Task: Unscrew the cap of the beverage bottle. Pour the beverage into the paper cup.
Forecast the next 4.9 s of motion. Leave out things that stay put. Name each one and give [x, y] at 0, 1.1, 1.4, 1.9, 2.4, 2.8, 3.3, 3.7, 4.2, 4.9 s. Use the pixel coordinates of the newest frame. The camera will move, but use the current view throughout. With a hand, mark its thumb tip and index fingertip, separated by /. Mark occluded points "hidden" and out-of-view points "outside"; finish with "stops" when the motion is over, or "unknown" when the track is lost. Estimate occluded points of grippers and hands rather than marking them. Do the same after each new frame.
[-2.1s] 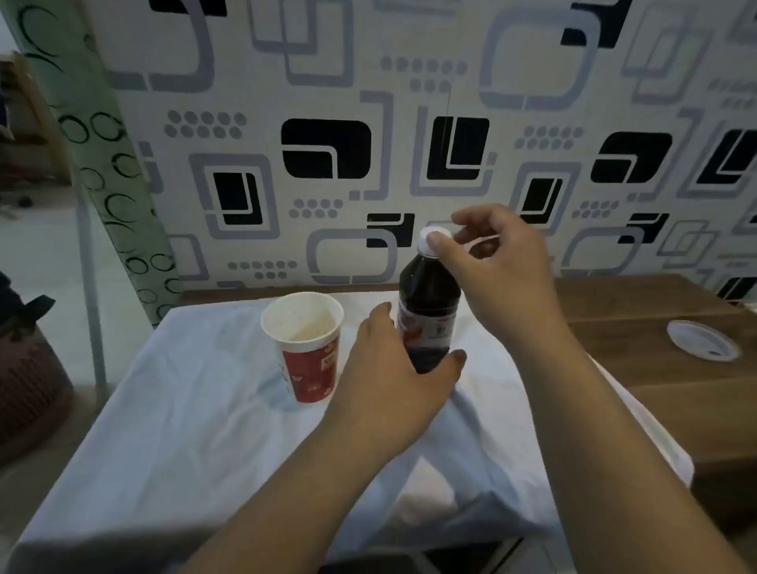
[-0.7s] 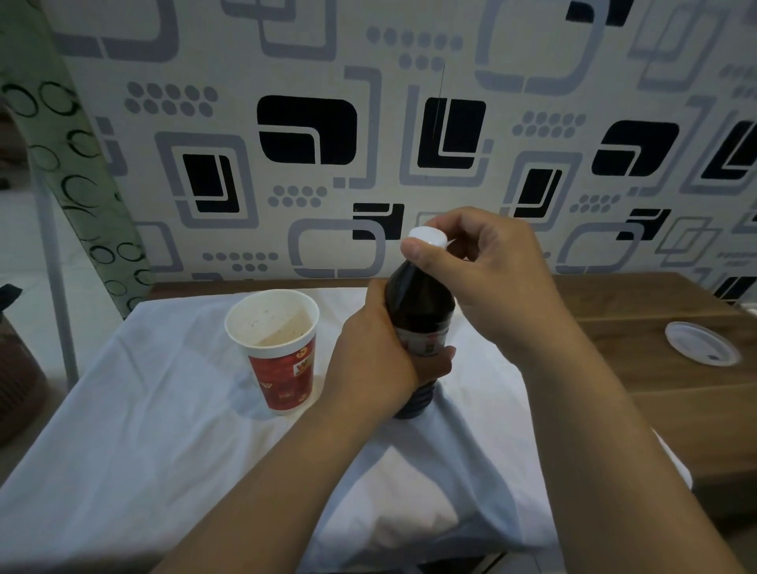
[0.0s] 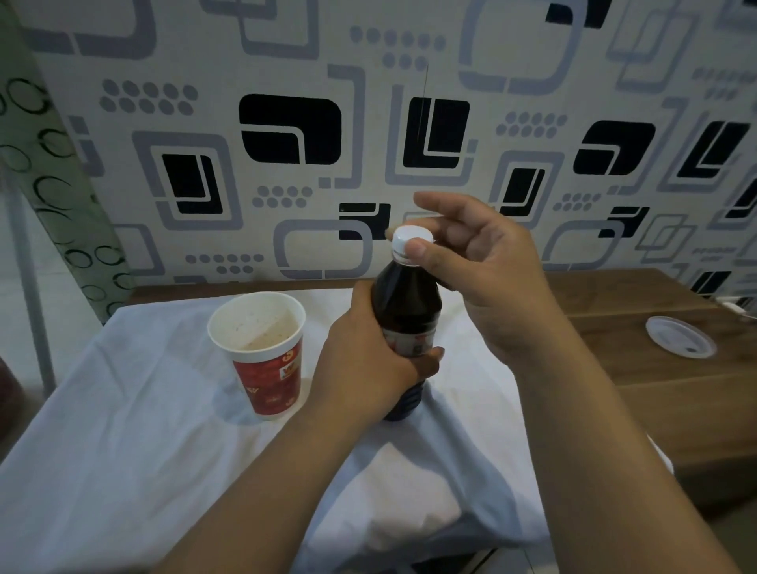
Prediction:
white bottle cap: [412, 240] [414, 237] [420, 225] hidden hidden hidden hidden hidden hidden hidden
left hand: [447, 352]/[397, 289] [449, 351]/[398, 288] [450, 353]/[399, 288] [451, 350]/[398, 285] [449, 352]/[397, 286] [452, 349]/[396, 286] [442, 349]/[390, 289] [453, 348]/[385, 291] [490, 447]/[427, 313] [296, 386]/[226, 315]
right hand: [406, 242]/[415, 199] [397, 245]/[412, 208] [411, 233]/[425, 200] [464, 282]/[458, 293] [454, 364]/[471, 357] [450, 374]/[477, 330] [395, 394]/[385, 320] [388, 363]/[388, 329] [363, 369]/[385, 315] [361, 344]/[407, 289]

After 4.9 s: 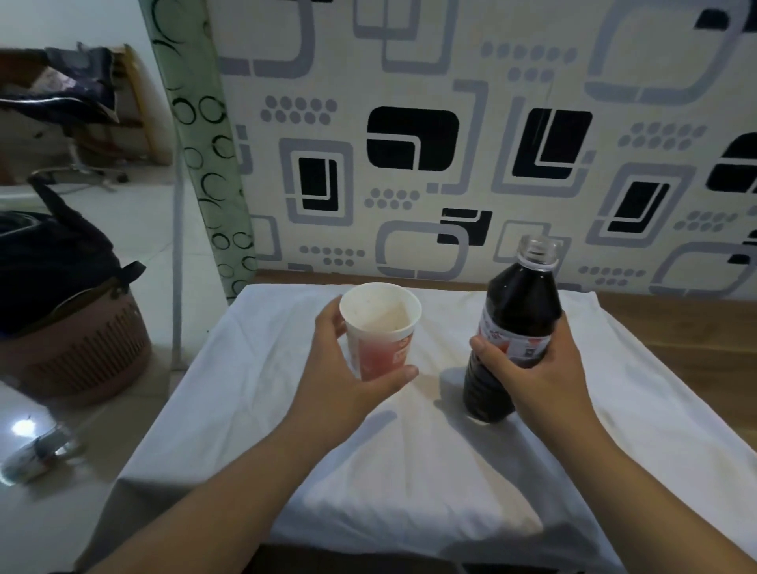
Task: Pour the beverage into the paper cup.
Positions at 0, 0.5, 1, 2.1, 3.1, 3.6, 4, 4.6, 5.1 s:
plastic bottle of dark drink: [516, 331] [516, 330] [502, 356] [486, 421] [506, 435] [512, 434] [516, 436] [521, 438] [522, 439]
red and white paper cup: [380, 335] [390, 327] [376, 334] [361, 351] [374, 363] [375, 366] [377, 369] stops
left hand: [416, 368]/[355, 298] [417, 352]/[370, 297] [404, 366]/[361, 300] [394, 391]/[357, 314] [406, 405]/[372, 327] [408, 408]/[376, 329] [409, 412]/[378, 331] stops
right hand: [468, 341]/[517, 294] [474, 346]/[512, 294] [464, 384]/[485, 317] [467, 465]/[444, 384] [487, 480]/[464, 424] [496, 485]/[473, 429] [501, 489]/[482, 430] [507, 497]/[486, 434] [509, 506]/[486, 438]

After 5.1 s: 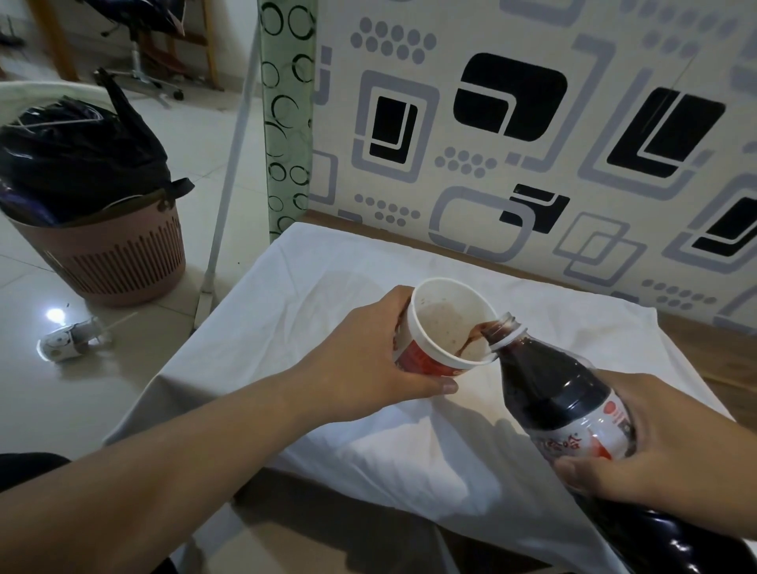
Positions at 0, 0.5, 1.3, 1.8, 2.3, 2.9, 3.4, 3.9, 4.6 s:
plastic bottle of dark drink: [587, 434] [593, 436] [596, 437] [600, 438] [603, 436] [609, 435] stops
right hand: [563, 496]/[540, 424] [598, 498]/[546, 411] [574, 502]/[550, 425] [594, 491]/[566, 408] [622, 510]/[586, 428] [587, 493]/[574, 428] [589, 494]/[572, 431] [591, 497]/[581, 432] [591, 502]/[575, 433]

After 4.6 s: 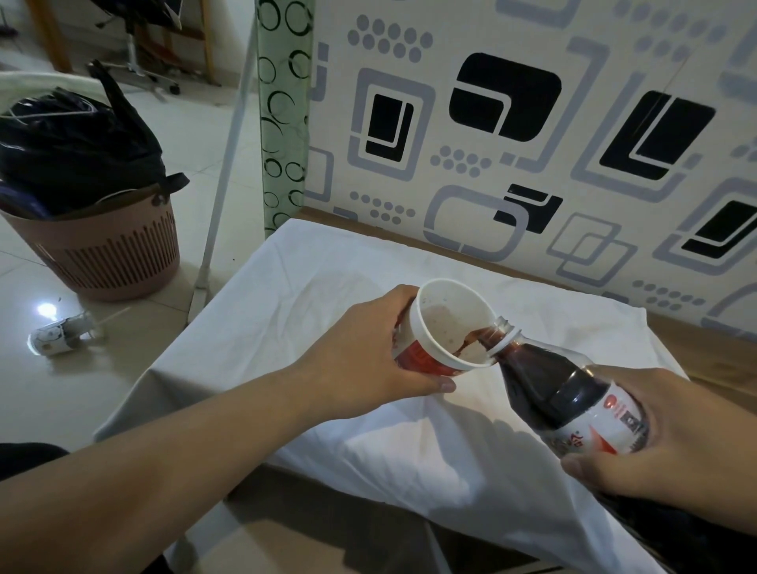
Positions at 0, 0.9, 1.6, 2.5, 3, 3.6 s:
right hand: [574, 493]/[561, 428] [577, 490]/[558, 416] [572, 485]/[553, 398] [576, 487]/[554, 401] [580, 488]/[556, 401] [579, 489]/[560, 401]

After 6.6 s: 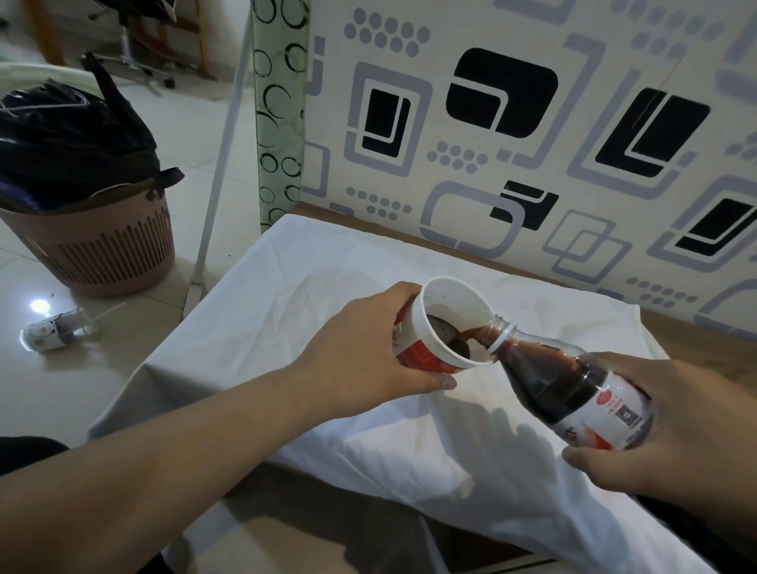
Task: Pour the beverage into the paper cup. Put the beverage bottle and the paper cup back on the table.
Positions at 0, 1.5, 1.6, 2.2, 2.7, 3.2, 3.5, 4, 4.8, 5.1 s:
plastic bottle of dark drink: hidden hidden hidden hidden hidden [570, 391] [553, 356] [527, 320] [525, 311] [528, 308]
red and white paper cup: hidden hidden hidden hidden hidden [428, 310] [428, 303] [414, 292] [405, 294] [405, 294]

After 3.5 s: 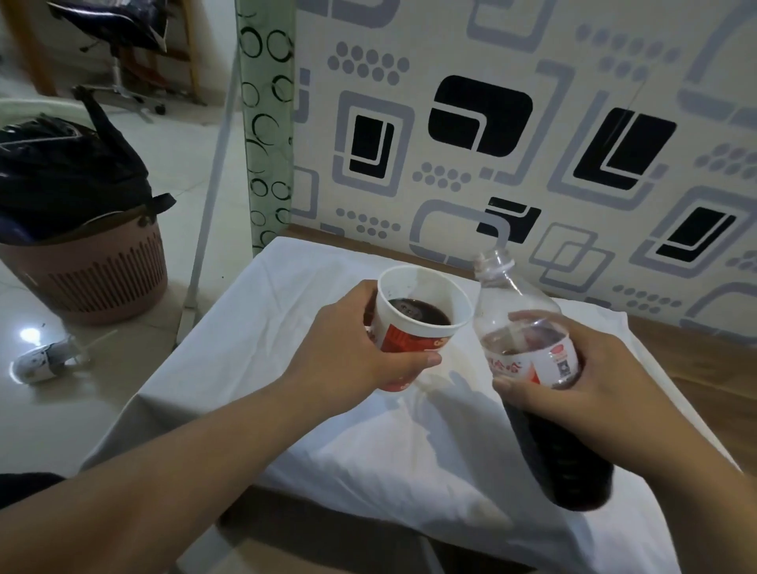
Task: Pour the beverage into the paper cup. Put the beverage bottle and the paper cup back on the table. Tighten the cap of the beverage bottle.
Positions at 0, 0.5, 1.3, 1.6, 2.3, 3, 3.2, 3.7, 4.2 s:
plastic bottle of dark drink: [538, 370] [514, 334] [512, 325] [514, 322] [500, 316] [496, 314] [493, 315] [489, 316] [484, 321]
white bottle cap: hidden hidden hidden hidden hidden [584, 382] [589, 323] [635, 223] [564, 235]
red and white paper cup: [415, 323] [402, 312] [394, 314] [394, 314] [394, 284] stops
left hand: [439, 355]/[404, 287] [422, 338]/[385, 276] [412, 334]/[382, 275] [414, 340]/[386, 277] [420, 271]/[385, 210] [582, 326]/[543, 247] [576, 312]/[545, 243] [572, 306]/[544, 243] [573, 305]/[548, 241]
right hand: [503, 393]/[501, 336] [477, 344]/[507, 289] [472, 335]/[523, 288] [518, 324]/[529, 295] [572, 372]/[593, 362] [578, 385]/[580, 380] [581, 322]/[585, 306] [643, 213]/[654, 208] [566, 232]/[567, 219]

